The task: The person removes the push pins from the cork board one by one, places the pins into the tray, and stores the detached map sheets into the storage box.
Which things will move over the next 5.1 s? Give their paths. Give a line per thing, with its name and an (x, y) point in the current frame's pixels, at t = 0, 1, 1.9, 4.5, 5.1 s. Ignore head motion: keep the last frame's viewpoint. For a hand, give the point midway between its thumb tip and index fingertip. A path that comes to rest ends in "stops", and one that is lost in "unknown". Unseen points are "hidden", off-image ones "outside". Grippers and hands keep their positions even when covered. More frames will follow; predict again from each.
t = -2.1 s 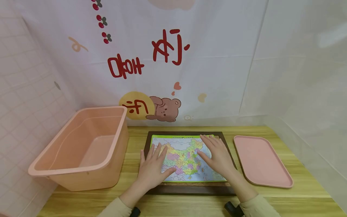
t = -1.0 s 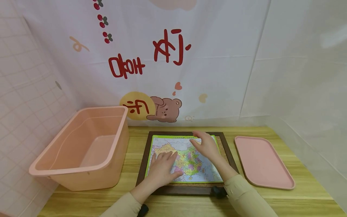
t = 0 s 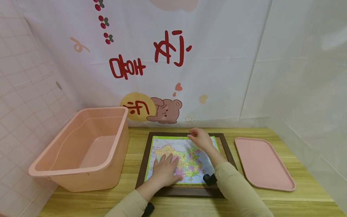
right hand: (189, 134) (186, 136) (184, 139) stops

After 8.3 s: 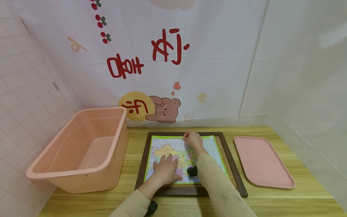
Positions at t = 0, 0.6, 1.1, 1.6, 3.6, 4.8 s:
small metal push pin: (183, 137) (184, 137) (187, 136) (191, 136) (237, 142) (258, 149)
right hand: (184, 139) (186, 139) (188, 138) (192, 138) (239, 146) (261, 150)

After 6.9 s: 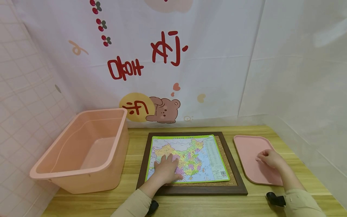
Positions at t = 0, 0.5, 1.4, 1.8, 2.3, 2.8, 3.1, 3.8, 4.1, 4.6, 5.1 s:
left hand: (181, 171) (181, 171) (181, 170) (180, 165) (171, 157) (162, 154) (157, 152) (149, 154) stops

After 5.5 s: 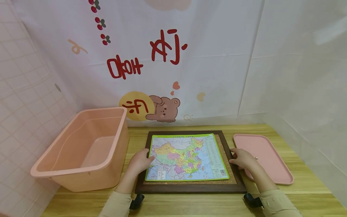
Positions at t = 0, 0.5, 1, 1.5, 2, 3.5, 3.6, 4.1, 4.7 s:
left hand: (150, 155) (153, 157) (156, 160) (154, 158) (153, 159) (152, 156) (151, 155) (147, 152) (151, 152)

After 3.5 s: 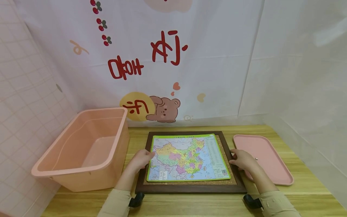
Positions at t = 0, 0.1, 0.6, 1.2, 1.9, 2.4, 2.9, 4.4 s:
green-bordered map of China: (187, 157) (187, 157) (187, 157) (186, 156) (186, 155) (186, 153) (185, 148) (160, 123)
left hand: (154, 156) (152, 156) (149, 153) (152, 153) (152, 151) (152, 149) (150, 145) (115, 127)

